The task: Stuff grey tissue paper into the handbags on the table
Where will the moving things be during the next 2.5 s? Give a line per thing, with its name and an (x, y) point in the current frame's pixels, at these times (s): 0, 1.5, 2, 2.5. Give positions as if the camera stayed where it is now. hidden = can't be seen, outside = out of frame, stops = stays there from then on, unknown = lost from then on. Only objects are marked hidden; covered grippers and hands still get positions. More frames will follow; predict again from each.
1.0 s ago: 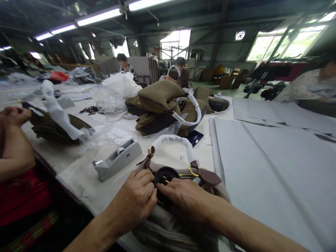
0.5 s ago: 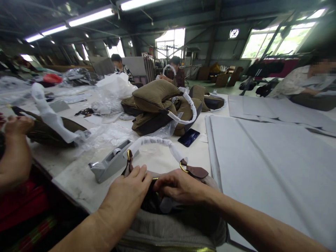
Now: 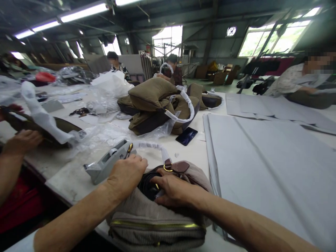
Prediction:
taupe corduroy handbag: (160, 206) hidden hidden (165, 188)

